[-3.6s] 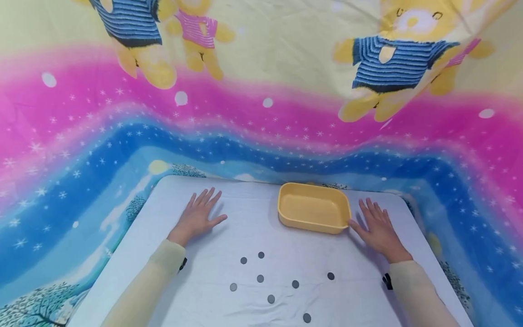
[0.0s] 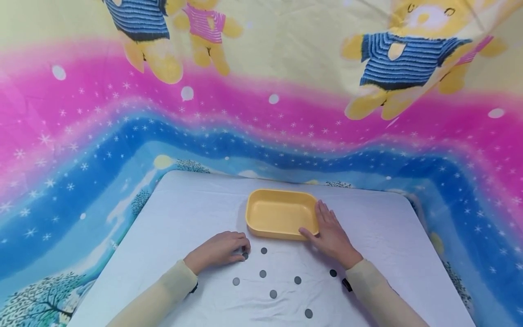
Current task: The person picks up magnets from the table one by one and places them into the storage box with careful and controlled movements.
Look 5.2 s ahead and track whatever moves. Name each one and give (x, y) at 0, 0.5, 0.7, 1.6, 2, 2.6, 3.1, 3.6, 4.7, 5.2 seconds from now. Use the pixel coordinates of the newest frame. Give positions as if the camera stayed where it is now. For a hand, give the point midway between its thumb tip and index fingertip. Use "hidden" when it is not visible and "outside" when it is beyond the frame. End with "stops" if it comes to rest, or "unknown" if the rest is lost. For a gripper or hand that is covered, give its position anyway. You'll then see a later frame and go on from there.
dark round magnet: (246, 255) (246, 256) (247, 251) (264, 218) (266, 212) (274, 208) stops
left hand: (248, 259) (248, 258) (250, 253) (266, 219) (269, 212) (276, 209) (279, 211) (279, 211) (276, 210) (273, 209)

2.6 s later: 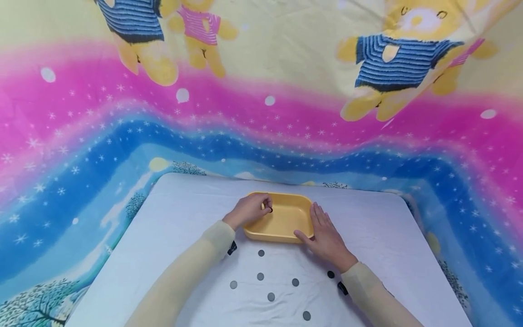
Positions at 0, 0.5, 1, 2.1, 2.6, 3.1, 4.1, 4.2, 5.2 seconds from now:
left hand: (273, 210) (276, 212) (276, 213) (273, 211) (270, 211) (256, 214) (241, 246) (240, 250) (238, 284)

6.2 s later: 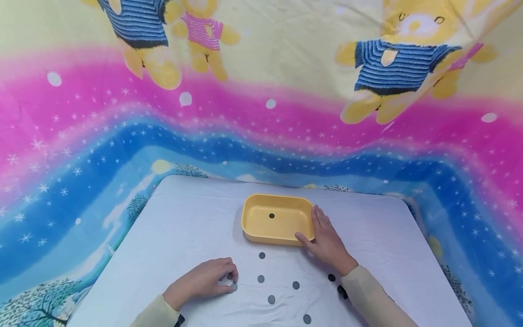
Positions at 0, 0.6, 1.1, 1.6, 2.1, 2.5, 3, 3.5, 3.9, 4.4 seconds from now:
dark round magnet: (235, 287) (235, 288) (238, 282) (248, 255) (259, 227) (267, 217) (268, 215) (267, 218) stops
left hand: (237, 289) (237, 290) (240, 282) (251, 256) (261, 228) (269, 218) stops

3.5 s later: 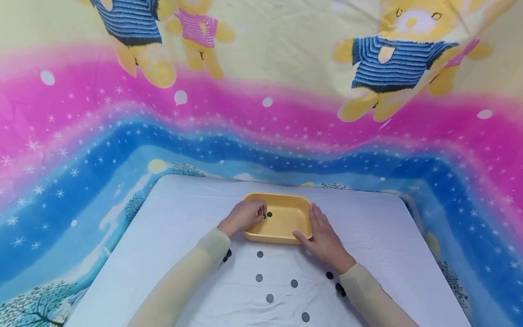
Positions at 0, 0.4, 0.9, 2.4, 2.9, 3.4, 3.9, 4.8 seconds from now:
left hand: (267, 216) (268, 218) (269, 218) (267, 217) (268, 216) (265, 224) (263, 233) (261, 264)

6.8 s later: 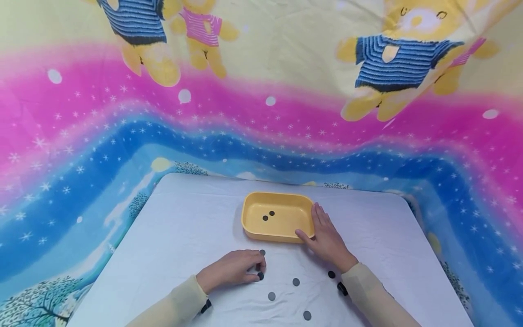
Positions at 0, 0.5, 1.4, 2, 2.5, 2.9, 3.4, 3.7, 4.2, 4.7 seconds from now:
dark round magnet: (261, 276) (260, 277) (262, 273) (264, 248) (269, 230) (270, 222) (270, 219) (270, 219) (271, 222) (271, 224)
left hand: (263, 278) (263, 278) (264, 274) (267, 249) (271, 231) (273, 223) (272, 219) (272, 220) stops

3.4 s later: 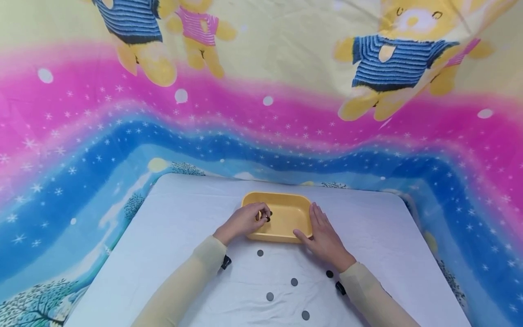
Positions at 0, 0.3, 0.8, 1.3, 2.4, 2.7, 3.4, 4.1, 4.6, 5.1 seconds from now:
left hand: (270, 219) (270, 220) (271, 222) (272, 223) (271, 225) (272, 224) (271, 219) (265, 231) (261, 243) (261, 250)

